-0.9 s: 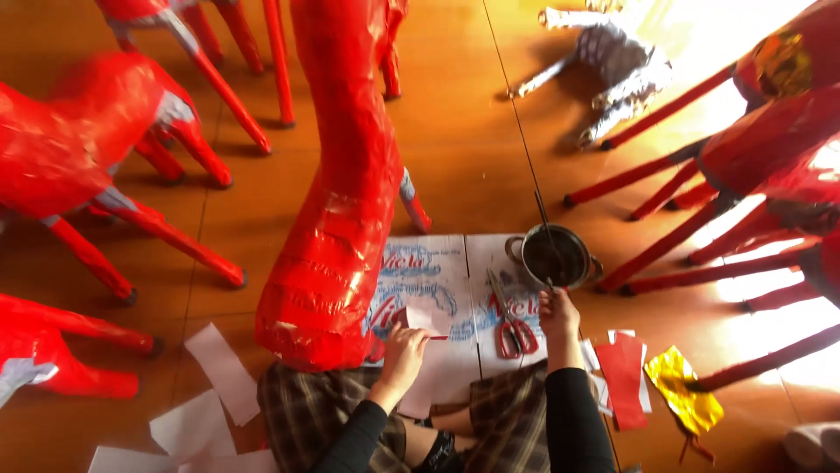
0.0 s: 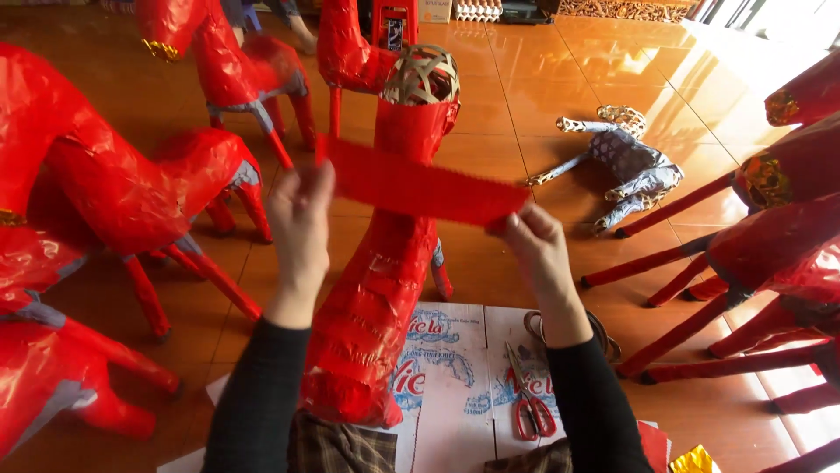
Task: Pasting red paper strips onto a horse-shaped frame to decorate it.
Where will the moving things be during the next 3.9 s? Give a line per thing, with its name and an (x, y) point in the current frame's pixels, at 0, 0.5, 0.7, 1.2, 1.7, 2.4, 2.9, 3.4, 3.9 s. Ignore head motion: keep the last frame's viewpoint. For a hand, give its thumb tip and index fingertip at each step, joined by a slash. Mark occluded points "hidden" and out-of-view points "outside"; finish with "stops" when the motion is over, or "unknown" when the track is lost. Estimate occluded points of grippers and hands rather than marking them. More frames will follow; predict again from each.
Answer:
red paper strip with white back: (420, 188) (414, 95) (420, 96) (421, 100) stops
left hand: (328, 166)/(331, 180) (326, 51)/(332, 61) (340, 55)/(348, 99) (376, 59)/(388, 96) (388, 79)/(393, 105) (397, 84)/(404, 96) (395, 66)/(405, 68) (359, 105)/(385, 108) (362, 94)/(395, 108)
right hand: (508, 215)/(502, 217) (490, 128)/(474, 138) (480, 128)/(466, 137) (459, 116)/(457, 133) (448, 113)/(445, 125) (457, 121)/(470, 112) (446, 125)/(462, 94) (445, 160)/(459, 130) (439, 194)/(438, 169)

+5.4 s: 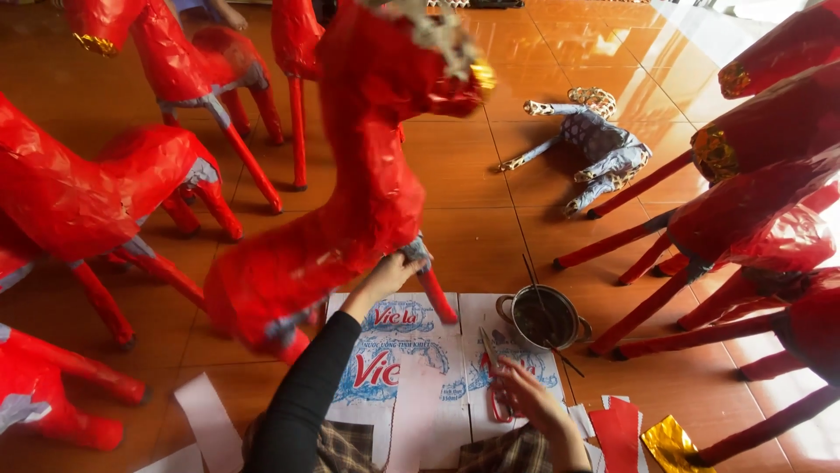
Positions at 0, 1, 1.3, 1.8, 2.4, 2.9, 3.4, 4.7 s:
red paper horse with exposed woven bamboo head: (361, 204) (438, 220) (441, 219) (432, 246) stops
thin dark glue stick: (567, 361) (567, 361) (567, 361) (567, 361) (527, 357) (523, 398) (420, 390) (416, 384)
left hand: (424, 261)/(432, 256) (393, 322)/(385, 291) (393, 321)/(384, 294) (387, 344)/(369, 330) (410, 437)/(393, 421) (420, 446)/(407, 426) (405, 430)/(401, 423) (392, 444)/(398, 422)
right hand: (503, 370)/(495, 358) (444, 317)/(448, 307) (452, 308)/(454, 301) (501, 341)/(499, 327) (523, 381)/(526, 376) (532, 409)/(525, 407) (439, 418)/(430, 403) (439, 424)/(423, 392)

